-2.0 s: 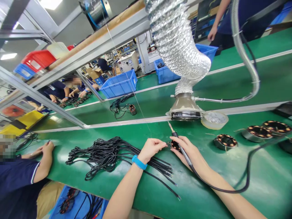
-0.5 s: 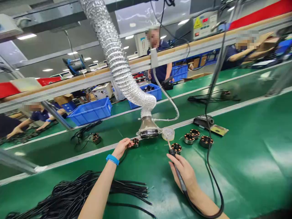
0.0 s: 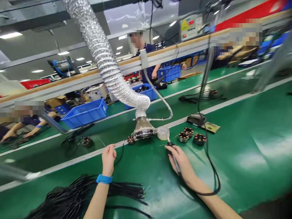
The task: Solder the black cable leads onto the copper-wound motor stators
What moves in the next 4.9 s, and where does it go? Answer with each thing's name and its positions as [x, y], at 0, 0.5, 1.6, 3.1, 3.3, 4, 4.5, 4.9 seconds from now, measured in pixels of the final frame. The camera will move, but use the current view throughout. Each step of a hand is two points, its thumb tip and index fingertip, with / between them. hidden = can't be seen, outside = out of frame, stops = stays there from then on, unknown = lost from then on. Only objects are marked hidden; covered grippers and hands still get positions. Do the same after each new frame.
soldering iron: [175, 160] [143, 171] [144, 162] [145, 161] [145, 162] [144, 159] stops
copper-wound motor stator: [155, 154] [140, 162] [138, 160] [139, 160] [139, 161] [140, 164] stops
left hand: [113, 145]/[116, 146] [131, 162]/[130, 167] [130, 161]/[130, 164] [131, 158]/[136, 165] [130, 164]/[131, 169] [134, 184]/[132, 184] [134, 182]/[132, 184] [133, 181]/[134, 183]
right hand: [171, 154]/[166, 147] [139, 168]/[133, 161] [138, 162]/[135, 155] [138, 165]/[135, 155] [138, 165]/[135, 154] [137, 166]/[136, 155] [137, 167]/[137, 155] [138, 164]/[139, 152]

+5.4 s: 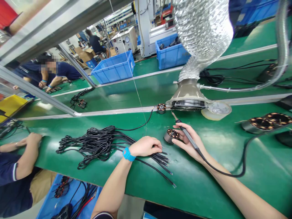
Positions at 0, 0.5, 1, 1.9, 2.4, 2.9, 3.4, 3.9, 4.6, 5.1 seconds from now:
soldering iron: [188, 134] [183, 141] [183, 142] [179, 143] [180, 143] [181, 142] [187, 142] [182, 140] [182, 141] [189, 149]
black cable: hidden hidden hidden hidden hidden [159, 144] [165, 147] [165, 146] [164, 145] [162, 144]
left hand: [161, 151]/[161, 152] [165, 154]/[161, 154] [167, 154]/[160, 154] [165, 153]/[156, 152] unknown
right hand: [173, 139]/[177, 125] [173, 145]/[175, 130] [172, 146]/[175, 130] [169, 146]/[174, 130] [169, 146]/[175, 130] [170, 146]/[174, 131] [176, 141]/[176, 130] [171, 139]/[171, 129] [169, 140]/[170, 129] [175, 143]/[177, 136]

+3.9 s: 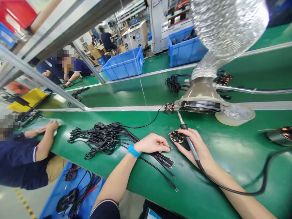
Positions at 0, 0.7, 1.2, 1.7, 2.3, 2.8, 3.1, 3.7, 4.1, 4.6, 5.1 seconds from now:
soldering iron: [190, 144] [190, 144] [197, 154] [184, 139] [180, 144] [183, 147] [184, 145] [186, 145] [187, 145] [186, 145] [180, 150]
copper-wound motor stator: [177, 137] [174, 137] [173, 137] [167, 139] [167, 139] [172, 138] [173, 136] [173, 136] [173, 136] [174, 136] [171, 137]
black cable: [170, 148] [169, 147] [167, 145] [162, 135] [161, 135] [166, 138] [166, 138] [166, 137] [165, 136] [167, 138] [163, 142]
left hand: [171, 151]/[169, 151] [170, 149]/[168, 150] [168, 148]/[167, 147] [163, 138]/[163, 138] [162, 137]/[163, 138] [167, 140]/[166, 138] [167, 138]/[167, 139] [167, 139]/[167, 142] [164, 135]/[165, 139] [168, 140]/[167, 139] [166, 145]/[167, 144]
right hand: [177, 141]/[178, 130] [175, 142]/[177, 130] [182, 146]/[185, 139] [168, 135]/[168, 125] [165, 137]/[168, 128] [169, 139]/[171, 132] [170, 139]/[173, 131] [170, 139]/[175, 131] [171, 139]/[174, 131] [171, 139]/[175, 131] [168, 142]/[168, 136]

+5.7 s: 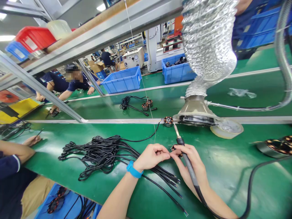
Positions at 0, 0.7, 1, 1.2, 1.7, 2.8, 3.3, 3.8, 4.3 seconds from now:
soldering iron: [188, 161] [210, 160] [210, 164] [208, 165] [211, 165] [209, 162] [181, 159] [182, 160] [184, 154]
black cable: [169, 155] [167, 146] [167, 147] [167, 146] [167, 146] [167, 146] [168, 148] stops
left hand: [173, 157]/[170, 158] [168, 145]/[165, 148] [168, 145]/[165, 148] [168, 145]/[165, 148] [168, 144]/[166, 148] [168, 145]/[166, 147] [170, 149]/[169, 151] stops
right hand: [175, 153]/[175, 146] [193, 149]/[186, 147] [189, 153]/[183, 153] [188, 154]/[182, 154] [193, 153]/[185, 153] [192, 150]/[186, 146] [173, 149]/[168, 140] [174, 151]/[169, 143] [178, 157]/[173, 138]

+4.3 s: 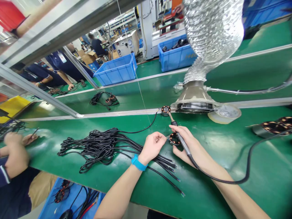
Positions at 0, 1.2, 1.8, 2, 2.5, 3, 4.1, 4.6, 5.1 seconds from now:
soldering iron: [182, 142] [211, 157] [213, 157] [213, 157] [210, 157] [207, 156] [212, 156] [187, 146] [179, 147]
right hand: [176, 144]/[171, 126] [193, 142]/[184, 147] [197, 141]/[187, 146] [197, 141]/[187, 146] [192, 141]/[183, 146] [189, 142]/[181, 146] [197, 141]/[186, 145] [176, 138]/[173, 130] [172, 139]/[165, 131]

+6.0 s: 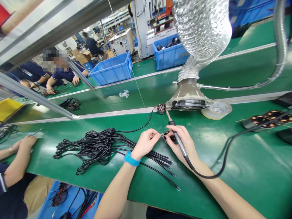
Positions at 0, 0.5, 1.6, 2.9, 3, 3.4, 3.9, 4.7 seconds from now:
soldering iron: [179, 141] [182, 141] [200, 158] [181, 143] [181, 143] [200, 154] [201, 163] [205, 161]
right hand: [169, 135]/[167, 127] [171, 134]/[169, 126] [185, 144]/[176, 148] [169, 136]/[169, 129] [168, 136]/[169, 128] [187, 139]/[178, 139] [188, 148]/[177, 153] [193, 146]/[181, 149]

